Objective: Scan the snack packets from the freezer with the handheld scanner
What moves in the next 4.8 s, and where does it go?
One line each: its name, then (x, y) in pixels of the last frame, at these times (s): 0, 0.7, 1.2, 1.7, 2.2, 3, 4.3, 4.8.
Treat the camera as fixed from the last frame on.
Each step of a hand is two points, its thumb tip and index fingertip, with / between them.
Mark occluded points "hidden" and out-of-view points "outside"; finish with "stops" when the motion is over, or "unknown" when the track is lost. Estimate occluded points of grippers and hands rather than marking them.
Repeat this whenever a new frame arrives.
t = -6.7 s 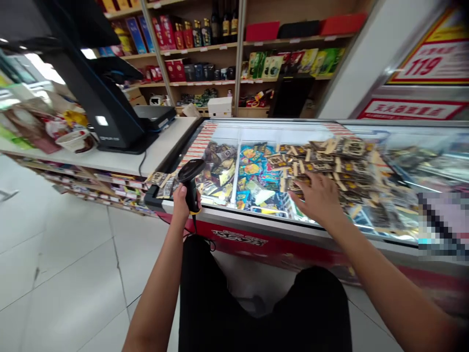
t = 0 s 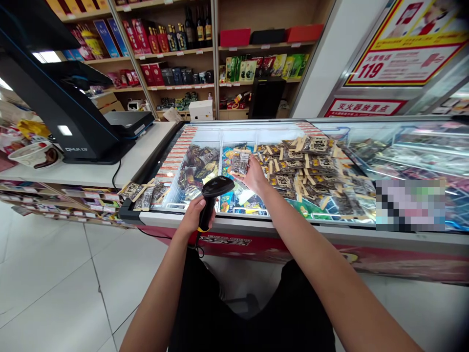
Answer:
black and yellow handheld barcode scanner: (213, 196) (207, 193) (151, 188) (136, 197) (133, 197) (212, 190) (215, 195) (188, 194)
brown and tan snack packet: hidden (131, 191) (131, 191) (140, 184) (148, 178) (237, 159) hidden hidden
left hand: (207, 198)/(213, 204) (204, 197)/(210, 200) (144, 194)/(160, 196) (129, 203)/(148, 199) (125, 204)/(146, 202) (203, 192)/(215, 197) (209, 198)/(216, 204) (180, 200)/(194, 199)

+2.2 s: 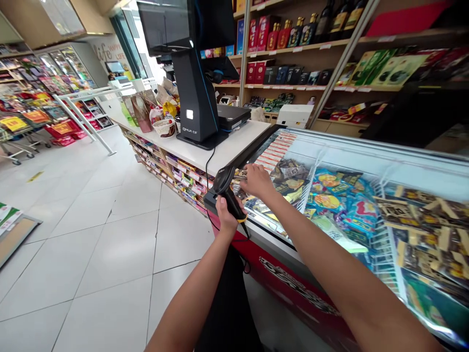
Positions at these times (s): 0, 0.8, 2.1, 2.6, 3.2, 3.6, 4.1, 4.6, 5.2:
black and yellow handheld barcode scanner: (227, 191) (333, 230) (334, 239) (294, 218) (228, 185) (230, 185) (314, 221) (332, 238) (339, 244)
brown and tan snack packet: (240, 176) (399, 207) hidden hidden hidden hidden hidden hidden hidden
brown and tan snack packet: hidden (249, 196) (249, 196) (249, 196) (242, 186) (293, 176) (400, 210) (418, 214) (402, 211)
left hand: (222, 196)/(232, 199) (328, 231)/(325, 238) (332, 243)/(323, 248) (290, 224)/(292, 225) (224, 186)/(230, 193) (227, 188)/(233, 193) (309, 221)/(311, 230) (329, 240)/(323, 244) (336, 244)/(332, 254)
right hand: (243, 181)/(243, 170) (398, 192)/(375, 190) outside (408, 243)/(400, 224) (234, 198)/(241, 186) (276, 181)/(282, 173) (403, 198)/(376, 193) (411, 200)/(383, 198) (405, 200)/(380, 193)

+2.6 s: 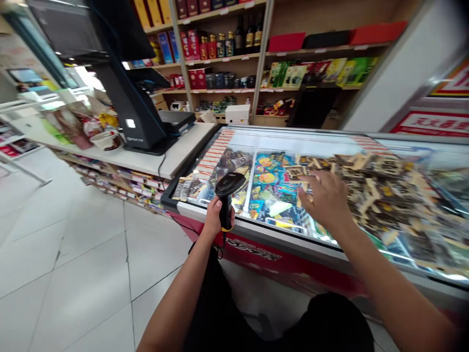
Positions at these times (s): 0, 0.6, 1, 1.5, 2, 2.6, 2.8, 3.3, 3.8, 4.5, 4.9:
black and yellow handheld barcode scanner: (227, 194) (173, 181) (175, 181) (242, 191) (257, 200) (261, 202) (261, 203) (260, 202) (205, 193) (152, 192) (164, 189)
brown and tan snack packet: (196, 187) (190, 180) (220, 162) (283, 169) (293, 169) (288, 170) (293, 167) hidden hidden hidden hidden
brown and tan snack packet: (182, 189) (182, 189) (182, 189) (182, 189) (182, 189) (182, 189) (182, 189) (182, 189) (182, 189) (187, 184) (216, 166)
left hand: (221, 198)/(230, 200) (169, 183)/(182, 189) (173, 184)/(184, 188) (234, 191)/(243, 199) (248, 201)/(253, 207) (251, 202)/(258, 212) (253, 202)/(258, 211) (251, 204)/(254, 211) (201, 198)/(213, 200) (146, 191)/(165, 197) (158, 190)/(175, 201)
right hand: (296, 189)/(294, 179) (191, 193)/(194, 181) (217, 170)/(221, 162) (291, 162)/(281, 163) (296, 162)/(285, 165) (294, 163)/(285, 162) (298, 161)/(289, 161) (340, 173)/(355, 168) (267, 189)/(266, 174) (182, 187)/(194, 177) (213, 169)/(220, 166)

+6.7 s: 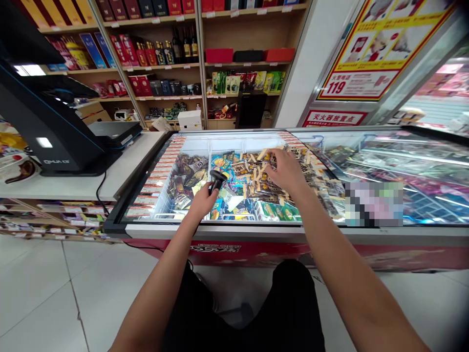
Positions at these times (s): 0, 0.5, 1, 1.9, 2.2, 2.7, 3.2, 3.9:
black and yellow handheld barcode scanner: (217, 182) (221, 179) (217, 183) (222, 182) (224, 182) (305, 172) (342, 183) (424, 202)
left hand: (217, 190)/(216, 187) (223, 192)/(219, 181) (200, 183)/(188, 163) (211, 199)/(217, 197) (199, 190)/(204, 188) (203, 193)/(207, 190) (207, 197)/(208, 195) (210, 200)/(211, 197)
right hand: (266, 164)/(264, 154) (260, 173)/(260, 165) (242, 193)/(245, 166) (215, 190)/(224, 189) (219, 189)/(228, 186) (295, 171)/(292, 171) (342, 175)/(329, 181) (421, 199)/(398, 200)

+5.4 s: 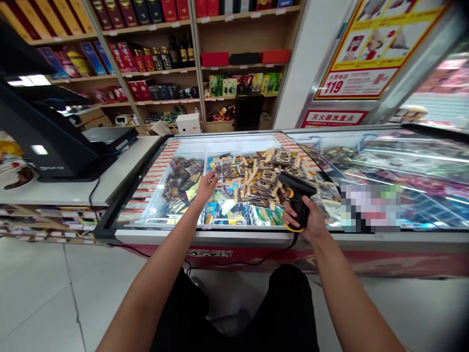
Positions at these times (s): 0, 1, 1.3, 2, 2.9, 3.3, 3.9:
black and yellow handheld barcode scanner: (297, 196) (234, 188) (234, 188) (229, 186) (267, 175) (288, 176) (302, 177)
brown and tan snack packet: (222, 170) (213, 173) (213, 172) (212, 176) (152, 182) (149, 185) (145, 189)
left hand: (222, 172)/(221, 173) (215, 182)/(214, 180) (214, 184)/(213, 180) (215, 183)/(212, 179) (157, 186)/(161, 179) (161, 189)/(156, 182) (264, 180)/(268, 172)
right hand: (299, 194)/(286, 199) (229, 188)/(234, 196) (227, 188)/(231, 195) (223, 186)/(229, 193) (268, 176)/(260, 180) (294, 175)/(281, 180) (308, 178)/(290, 181)

